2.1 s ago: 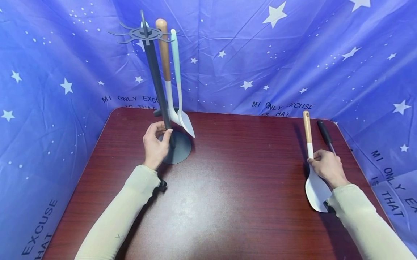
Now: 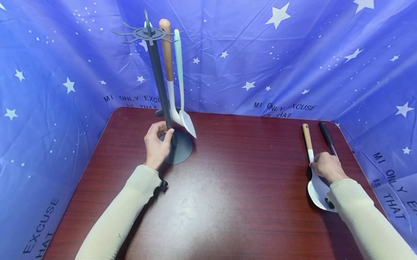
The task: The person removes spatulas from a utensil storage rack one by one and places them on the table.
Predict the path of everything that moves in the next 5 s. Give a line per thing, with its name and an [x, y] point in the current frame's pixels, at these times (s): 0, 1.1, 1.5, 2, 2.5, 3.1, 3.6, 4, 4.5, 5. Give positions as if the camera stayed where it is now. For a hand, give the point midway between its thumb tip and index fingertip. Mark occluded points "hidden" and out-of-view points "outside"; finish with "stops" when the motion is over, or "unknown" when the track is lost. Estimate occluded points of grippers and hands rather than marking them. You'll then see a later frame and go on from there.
right hand: [320, 165] [308, 153] [288, 142] [263, 134] [238, 130] [222, 128] [206, 124] [197, 120] [187, 116] [186, 109]

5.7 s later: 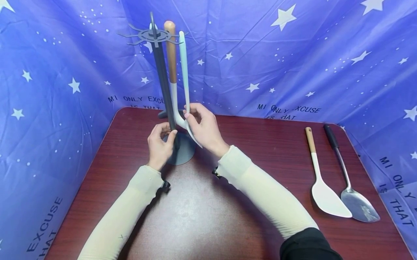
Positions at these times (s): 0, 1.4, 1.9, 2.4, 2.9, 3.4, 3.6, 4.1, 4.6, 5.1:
white spatula with mint handle: [187, 95] [189, 101] [189, 104] [187, 108] [186, 108] [187, 107] [187, 107] [192, 107] [207, 109] [230, 112]
right hand: [189, 111] [194, 120] [192, 123] [190, 125] [190, 127] [190, 125] [190, 126] [195, 126] [207, 128] [229, 129]

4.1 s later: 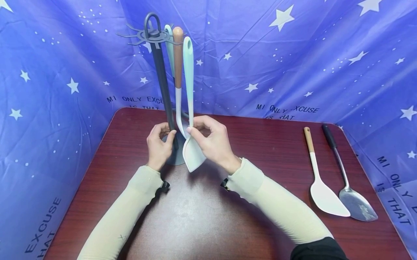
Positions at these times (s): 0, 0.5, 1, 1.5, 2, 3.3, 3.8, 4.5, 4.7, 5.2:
white spatula with mint handle: [191, 107] [206, 109] [228, 112] [248, 116] [263, 122] [290, 137] [291, 144] [291, 155] [292, 160] [291, 166]
right hand: [194, 126] [207, 128] [228, 129] [246, 130] [262, 134] [291, 144] [293, 150] [297, 160] [297, 164] [297, 169]

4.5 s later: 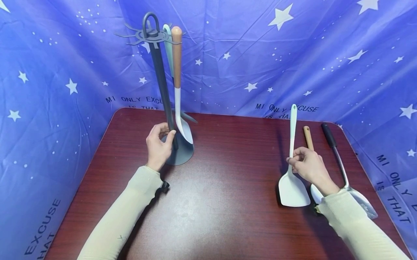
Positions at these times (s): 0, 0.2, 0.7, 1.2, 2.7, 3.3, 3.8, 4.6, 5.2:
white spatula with mint handle: [291, 155] [292, 159] [291, 165] [291, 169] [290, 170] stops
right hand: [297, 159] [297, 163] [297, 168] [297, 172] [297, 174] [298, 175] [296, 171] [275, 161] [254, 151]

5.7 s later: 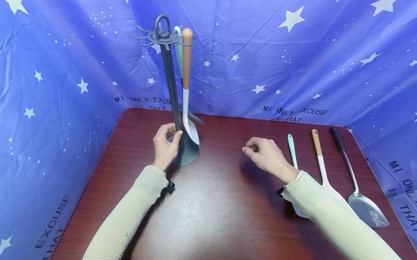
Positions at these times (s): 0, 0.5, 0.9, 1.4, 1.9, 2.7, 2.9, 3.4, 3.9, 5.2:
white spatula with thick wooden handle: [186, 93] [186, 93] [186, 93] [186, 93] [186, 93] [186, 93] [184, 94] [185, 97] [186, 99] [190, 105]
right hand: [250, 150] [239, 144] [232, 140] [218, 133] [205, 129] [190, 115] [190, 114] [189, 113] [190, 116] [194, 123]

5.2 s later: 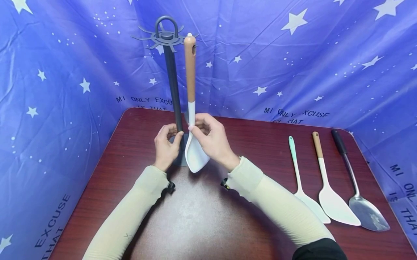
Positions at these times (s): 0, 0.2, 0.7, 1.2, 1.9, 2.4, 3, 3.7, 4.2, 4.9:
white spatula with thick wooden handle: [192, 106] [192, 106] [198, 106] [215, 109] [242, 119] [260, 126] [273, 138] [274, 149] [273, 155] [271, 159]
right hand: [196, 124] [196, 123] [201, 123] [216, 126] [243, 131] [262, 135] [276, 145] [279, 154] [279, 159] [278, 162]

